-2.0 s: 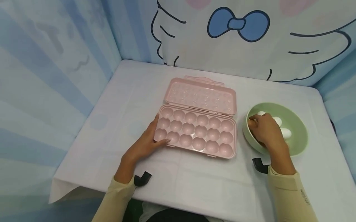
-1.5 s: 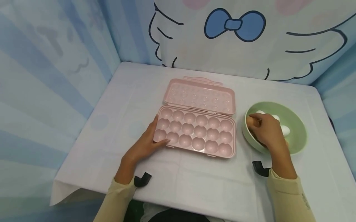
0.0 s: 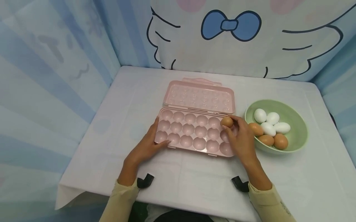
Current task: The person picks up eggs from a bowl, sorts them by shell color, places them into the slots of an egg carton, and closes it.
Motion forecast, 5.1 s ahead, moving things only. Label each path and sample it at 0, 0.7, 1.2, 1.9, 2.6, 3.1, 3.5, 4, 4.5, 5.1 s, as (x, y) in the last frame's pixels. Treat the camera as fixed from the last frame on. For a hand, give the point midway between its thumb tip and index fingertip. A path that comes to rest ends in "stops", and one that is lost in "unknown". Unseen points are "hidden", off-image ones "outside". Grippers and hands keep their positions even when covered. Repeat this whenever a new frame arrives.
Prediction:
brown egg: (255, 129) (255, 129) (255, 129) (255, 129) (254, 128) (251, 123) (252, 119) (253, 117) (251, 112) (231, 114)
right hand: (227, 121) (227, 121) (227, 121) (243, 115) (254, 120) (252, 116) (254, 114) (253, 114) (252, 109) (231, 113)

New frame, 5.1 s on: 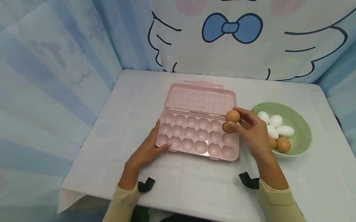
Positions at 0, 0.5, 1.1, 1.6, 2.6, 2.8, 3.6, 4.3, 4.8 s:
brown egg: (233, 117) (222, 119) (219, 120) (219, 122) (217, 125) stops
brown egg: (271, 142) (271, 142) (271, 142) (271, 142) (271, 142) (271, 142) (270, 144) (261, 137) (258, 134)
right hand: (232, 115) (222, 118) (218, 120) (218, 121) (220, 121) (228, 122) (272, 132) (260, 131) (254, 133)

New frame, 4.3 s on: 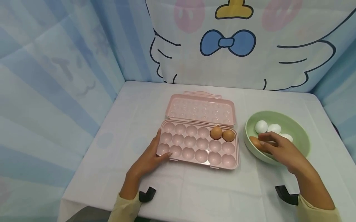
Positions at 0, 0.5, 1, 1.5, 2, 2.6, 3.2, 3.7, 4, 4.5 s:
brown egg: (256, 142) (253, 140) (254, 138) (255, 132) (233, 123) (211, 125) (207, 130) (204, 131) stops
right hand: (258, 138) (253, 141) (252, 137) (255, 129) (231, 121) (210, 124) (205, 130) stops

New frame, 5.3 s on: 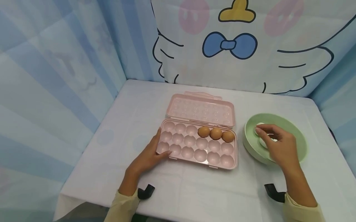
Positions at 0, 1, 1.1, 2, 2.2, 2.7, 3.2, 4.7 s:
brown egg: hidden (264, 152) (260, 150) (256, 140) (255, 138) (254, 135) (250, 129) (197, 129)
right hand: (257, 127) (263, 136) (258, 137) (252, 135) (251, 135) (250, 133) (246, 126) (196, 129)

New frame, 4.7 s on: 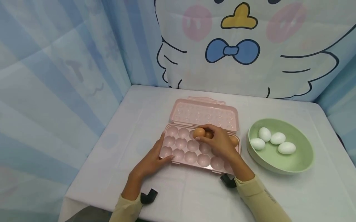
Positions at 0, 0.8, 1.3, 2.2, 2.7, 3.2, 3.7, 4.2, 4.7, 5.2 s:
white egg: (258, 144) (258, 144) (258, 144) (258, 144) (258, 144) (258, 144) (256, 144) (256, 136) (254, 135) (237, 148)
right hand: (198, 133) (196, 132) (196, 133) (253, 128) (272, 139) (266, 138) (255, 136) (255, 133) (251, 135) (236, 147)

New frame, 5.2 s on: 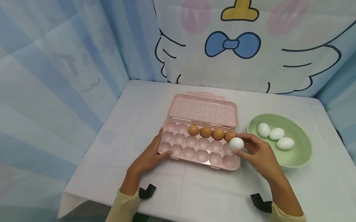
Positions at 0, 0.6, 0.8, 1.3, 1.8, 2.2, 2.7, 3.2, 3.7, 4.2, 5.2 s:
white egg: (236, 144) (230, 146) stops
white egg: (264, 129) (264, 129) (264, 129) (264, 129) (264, 129) (264, 129) (264, 129) (264, 129) (256, 132) (254, 136) (255, 130)
right hand: (235, 143) (229, 146) (229, 146) (229, 145) (232, 144) (255, 129) (264, 128) (267, 124) (257, 128) (253, 134) (254, 130)

